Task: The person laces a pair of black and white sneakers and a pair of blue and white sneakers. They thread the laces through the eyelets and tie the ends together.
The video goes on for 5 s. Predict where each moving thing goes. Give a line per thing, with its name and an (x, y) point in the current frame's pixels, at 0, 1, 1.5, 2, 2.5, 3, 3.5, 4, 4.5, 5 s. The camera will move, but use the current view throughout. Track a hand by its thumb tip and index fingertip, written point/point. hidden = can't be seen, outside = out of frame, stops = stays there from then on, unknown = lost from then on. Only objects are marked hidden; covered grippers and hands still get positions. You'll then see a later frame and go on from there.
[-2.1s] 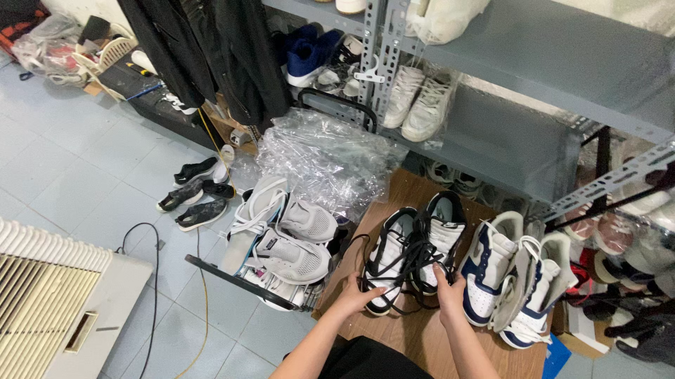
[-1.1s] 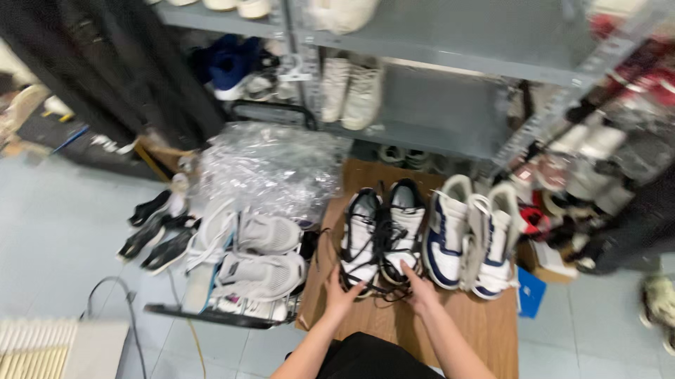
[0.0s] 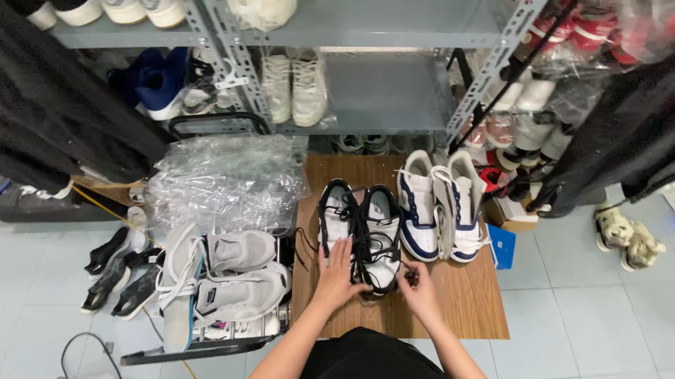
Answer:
black and white sneaker: (337, 223) (340, 237) stops
black shoelace: (356, 244) (440, 234) (418, 198) (377, 210) (365, 245) (329, 201) (282, 212) (176, 227) (197, 229) (350, 206)
black shoelace: (384, 259) (491, 244) (513, 209) (534, 215) (520, 230) (451, 209) (442, 223) (445, 198) (594, 157) (572, 156)
left hand: (368, 286)/(348, 238) (362, 236)/(366, 229) (275, 193)/(286, 187) (154, 194)/(168, 187) (234, 172)/(247, 167) (277, 146)/(326, 148) (205, 181)/(255, 141) (53, 216)/(70, 175) (189, 208)/(184, 200) (342, 188)/(352, 176)
right hand: (399, 274)/(405, 267) (519, 232)/(518, 231) (609, 216)/(609, 215) outside (658, 172)/(622, 206) (489, 213)/(477, 188) (381, 253)/(375, 227) (440, 197)/(434, 185) outside (663, 89)/(638, 100)

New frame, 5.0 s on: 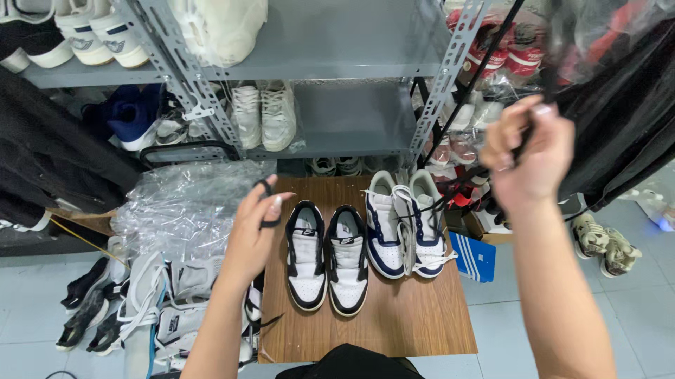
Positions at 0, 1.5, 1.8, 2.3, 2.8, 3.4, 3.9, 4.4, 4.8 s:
black shoelace: (266, 221) (294, 246) (271, 220) (312, 228) (304, 255) (298, 289) (293, 271) (281, 267) (283, 267)
black shoelace: (475, 174) (408, 231) stops
left hand: (275, 206)/(288, 196) (292, 228)/(314, 236) (166, 169)/(192, 176) (237, 154)/(311, 202) (267, 250)/(256, 208) (279, 285)/(271, 293) (267, 264)/(260, 269) (347, 292)/(344, 291) (342, 297)/(339, 300)
right hand: (535, 116)/(518, 125) (355, 272)/(348, 271) (460, 279)/(455, 293) (446, 269)/(440, 273) (380, 277)/(380, 282) (387, 307)/(389, 297) (384, 286)/(384, 291) (356, 288)/(366, 279) (364, 298)/(366, 290)

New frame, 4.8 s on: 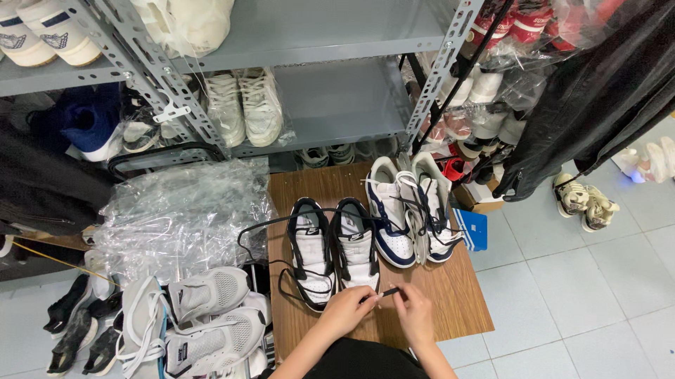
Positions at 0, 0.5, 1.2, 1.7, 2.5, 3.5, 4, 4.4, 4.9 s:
black shoelace: (306, 274) (307, 276) (311, 278) (309, 277) (312, 280) (313, 282) (315, 283) (314, 280) (358, 265)
left hand: (376, 298)/(371, 301) (364, 278)/(369, 270) (373, 274)/(373, 250) (373, 279)/(375, 269) (374, 279)/(377, 272) (366, 270)/(365, 266) (373, 278)/(370, 270) (355, 268)/(357, 265) (341, 248)/(343, 243)
right hand: (395, 293)/(395, 285) (387, 274)/(387, 274) (390, 272)/(392, 269) (387, 271)/(392, 269) (385, 269)/(389, 265) (381, 290)/(378, 267) (394, 291)/(380, 268) (379, 287)/(378, 272) (378, 284)/(381, 272)

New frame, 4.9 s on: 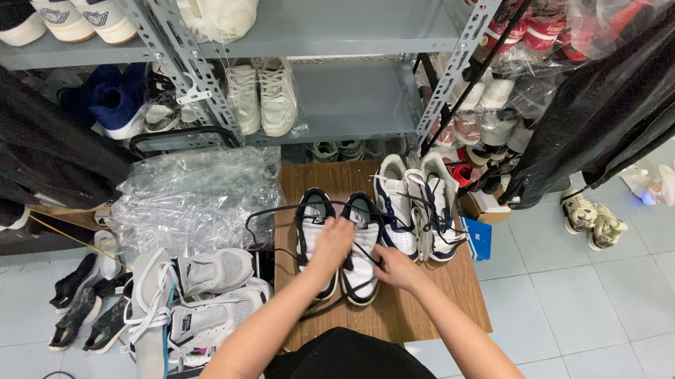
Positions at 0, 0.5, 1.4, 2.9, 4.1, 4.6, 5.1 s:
black shoelace: (356, 251) (369, 250) (355, 243) (389, 226) (326, 249) (320, 241) (338, 274)
left hand: (341, 233)/(343, 229) (374, 269)/(351, 251) (380, 300)/(373, 281) (373, 297)/(372, 279) (362, 274)/(360, 263) (292, 231)/(298, 230) (324, 237)/(315, 211)
right hand: (375, 270)/(379, 259) (364, 250)/(372, 257) (370, 247)/(367, 258) (407, 204)/(409, 202) (378, 279)/(376, 260) (377, 273)/(381, 258) (379, 237)/(387, 233)

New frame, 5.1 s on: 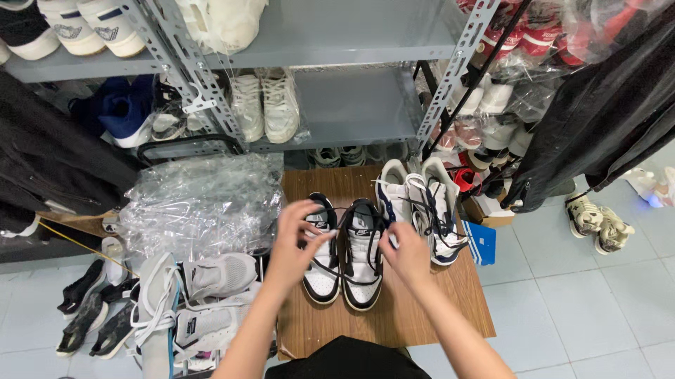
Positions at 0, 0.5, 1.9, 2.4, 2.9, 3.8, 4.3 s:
black and white sneaker: (321, 251) (321, 251) (321, 251) (321, 251) (321, 251) (310, 221) (308, 220)
black shoelace: (340, 274) (345, 269) (317, 254) (269, 236) (350, 256) (349, 275) (321, 296)
left hand: (325, 237)/(316, 212) (346, 300)/(342, 290) (208, 208)/(189, 223) (240, 225)/(217, 224) (300, 259)/(284, 242) (319, 263)/(322, 256) (326, 260)/(333, 265)
right hand: (380, 238)/(388, 233) (372, 230)/(377, 225) (515, 174)/(516, 154) (370, 279)/(367, 269) (408, 276)/(415, 283) (375, 290)/(387, 302) (331, 313)/(330, 319)

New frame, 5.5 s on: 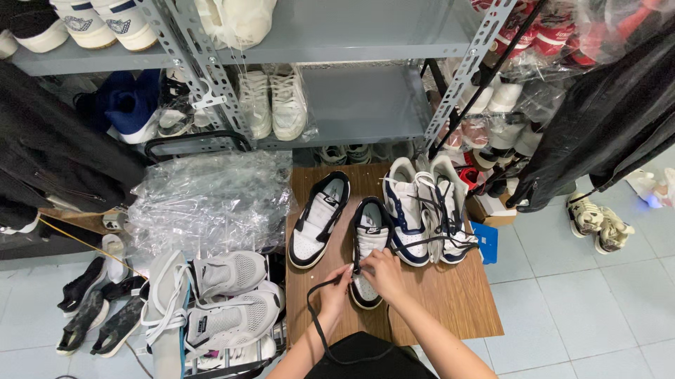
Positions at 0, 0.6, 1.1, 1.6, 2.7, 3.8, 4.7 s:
black shoelace: (314, 305) (356, 290) (380, 291) (366, 256) (353, 302) (388, 263) (391, 257)
left hand: (349, 271)/(350, 267) (356, 267)/(353, 255) (362, 275)/(361, 259) (347, 272)/(347, 264) (361, 277)/(361, 263) (370, 289)/(364, 263) (382, 290)/(372, 264)
right hand: (364, 274)/(363, 267) (367, 273)/(367, 270) (370, 275)/(370, 269) (449, 241)/(452, 239) (380, 275)/(375, 267) (416, 245)/(416, 238) (397, 253)/(404, 249)

